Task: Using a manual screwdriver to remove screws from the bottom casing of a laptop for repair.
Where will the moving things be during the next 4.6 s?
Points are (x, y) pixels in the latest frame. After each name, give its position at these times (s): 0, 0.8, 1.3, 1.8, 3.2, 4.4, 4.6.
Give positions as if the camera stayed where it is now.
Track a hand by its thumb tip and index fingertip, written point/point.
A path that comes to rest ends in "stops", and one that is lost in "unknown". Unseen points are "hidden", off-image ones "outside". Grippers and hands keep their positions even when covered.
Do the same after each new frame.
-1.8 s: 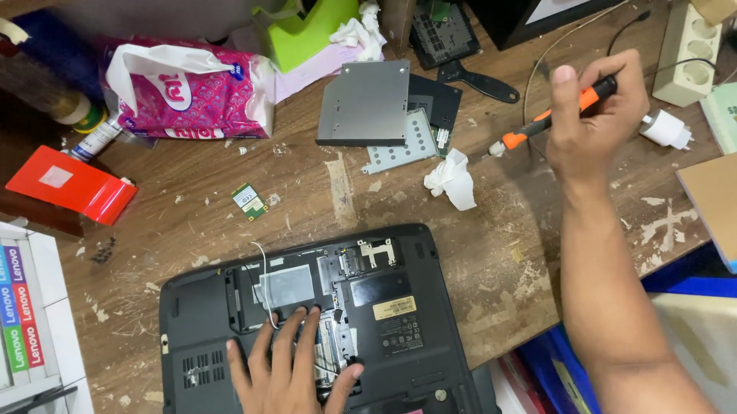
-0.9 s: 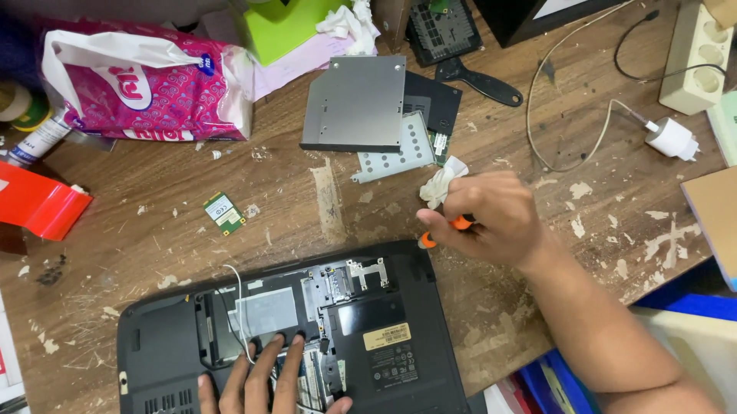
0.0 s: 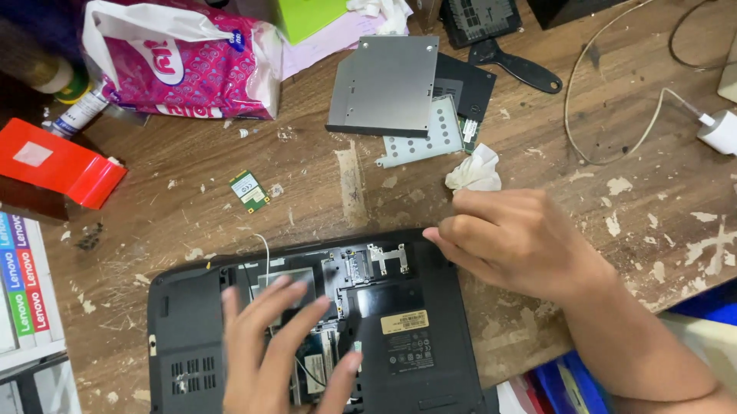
left hand: (357, 345)/(329, 299) (446, 233)/(451, 233) (423, 214)/(425, 230) (437, 242)/(454, 204) (459, 247)/(463, 225) (486, 261)/(475, 220) (475, 246)/(459, 238)
right hand: (431, 229)/(473, 247) (439, 245)/(447, 239) (452, 267)/(469, 243) (455, 266)/(485, 236) (471, 230)/(482, 228) (489, 237)/(455, 222) (470, 255)/(473, 226)

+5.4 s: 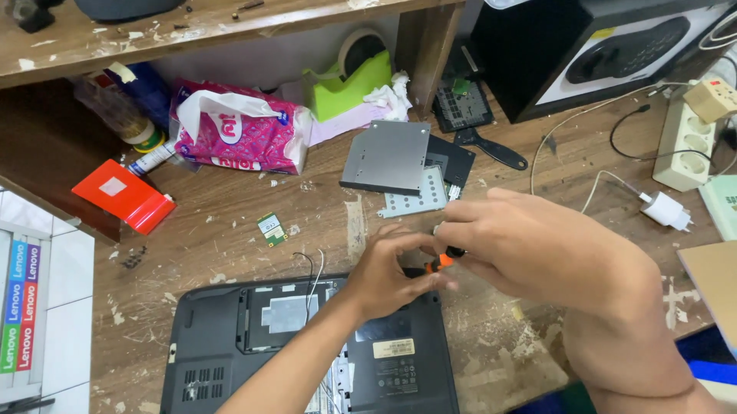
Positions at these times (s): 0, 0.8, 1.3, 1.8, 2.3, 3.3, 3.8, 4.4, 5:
left hand: (454, 288)/(445, 258) (450, 277)/(444, 263) (453, 282)/(450, 255) (449, 270)/(432, 263) (449, 272)/(429, 265) (451, 272)/(429, 265) (460, 282)/(437, 262) (458, 281)/(443, 257) (452, 275)/(445, 259)
right hand: (460, 262)/(448, 251) (440, 273)/(464, 259) (442, 265)/(462, 255) (444, 268)/(450, 258) (437, 275)/(447, 250) (442, 275)/(446, 261) (444, 273)/(449, 257) (456, 272)/(439, 255) (463, 272)/(439, 259)

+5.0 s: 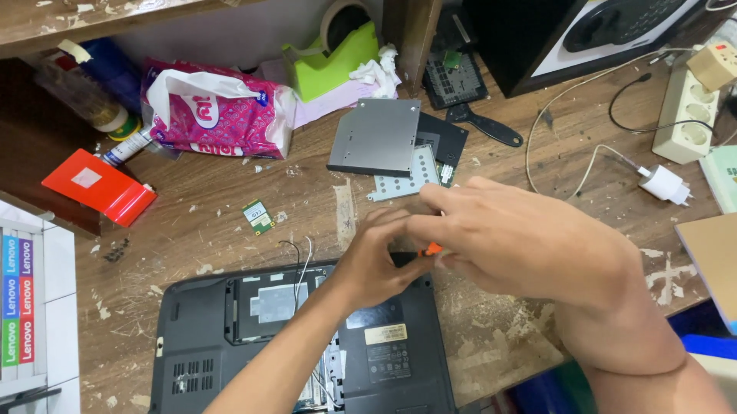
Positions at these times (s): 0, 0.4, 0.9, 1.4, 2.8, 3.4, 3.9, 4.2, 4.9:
left hand: (443, 259)/(436, 243) (443, 263)/(442, 229) (445, 262)/(445, 224) (441, 254)/(437, 237) (440, 252)/(432, 244) (433, 250)/(411, 251) (441, 255)/(429, 242) (443, 262)/(433, 221) (441, 257)/(431, 238)
right hand: (454, 256)/(429, 244) (455, 244)/(424, 237) (463, 237)/(442, 242) (458, 235)/(441, 237) (444, 248)/(432, 242) (432, 252)/(412, 235) (435, 250)/(416, 236) (434, 244)/(434, 239) (447, 240)/(427, 240)

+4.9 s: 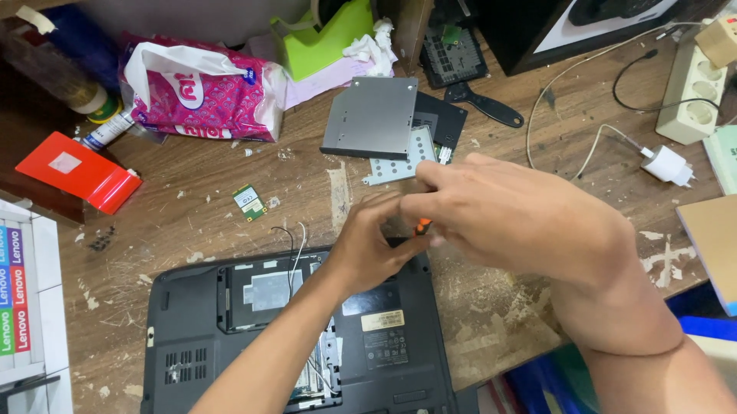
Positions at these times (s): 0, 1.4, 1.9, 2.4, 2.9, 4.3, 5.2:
right hand: (447, 225)/(426, 224) (450, 222)/(441, 235) (437, 228)/(428, 228) (432, 230)/(426, 235) (437, 227)/(437, 227) (418, 231)/(436, 231) (421, 244)/(420, 230)

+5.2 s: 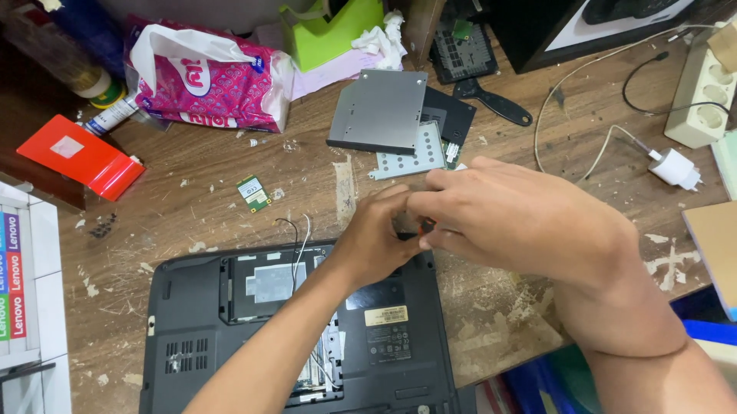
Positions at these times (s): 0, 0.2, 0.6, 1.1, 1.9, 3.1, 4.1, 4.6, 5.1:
orange and black screwdriver: (424, 227) (426, 231) (425, 229) (430, 230) hidden hidden (440, 221) (502, 148) (480, 157)
left hand: (438, 237)/(434, 220) (448, 243)/(431, 227) (449, 247)/(446, 204) (451, 239)/(438, 228) (442, 242)/(438, 224) (451, 243)/(449, 216) (433, 211)/(436, 194) (423, 204)/(423, 189) (417, 200)/(420, 189)
right hand: (429, 240)/(427, 226) (450, 224)/(442, 226) (451, 225)/(435, 223) (456, 233)/(447, 226) (441, 235)/(425, 222) (467, 228)/(427, 219) (471, 213)/(430, 195) (529, 149)/(521, 129) (504, 158)/(498, 135)

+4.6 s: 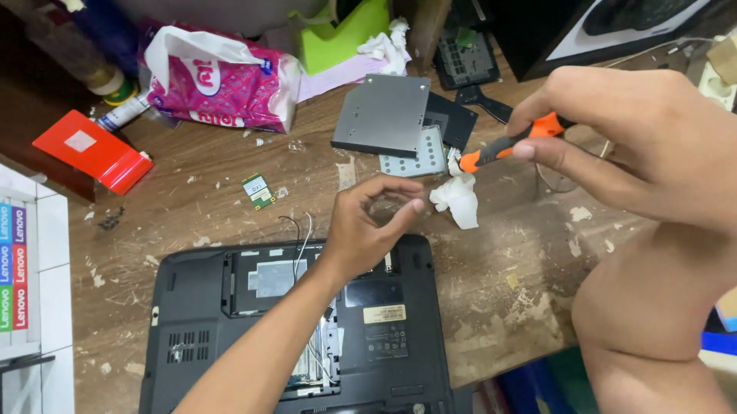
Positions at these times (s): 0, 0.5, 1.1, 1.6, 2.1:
orange and black screwdriver: (497, 149) (476, 157) (470, 162) (467, 165) (466, 172)
left hand: (421, 203)/(422, 189) (416, 199)/(419, 188) (413, 201)/(415, 194) (409, 199)/(410, 197) (403, 205)/(403, 200)
right hand: (524, 151)/(517, 131) (499, 158)/(495, 136) (494, 161)/(488, 136) (490, 163)/(485, 138) (483, 171)/(481, 152)

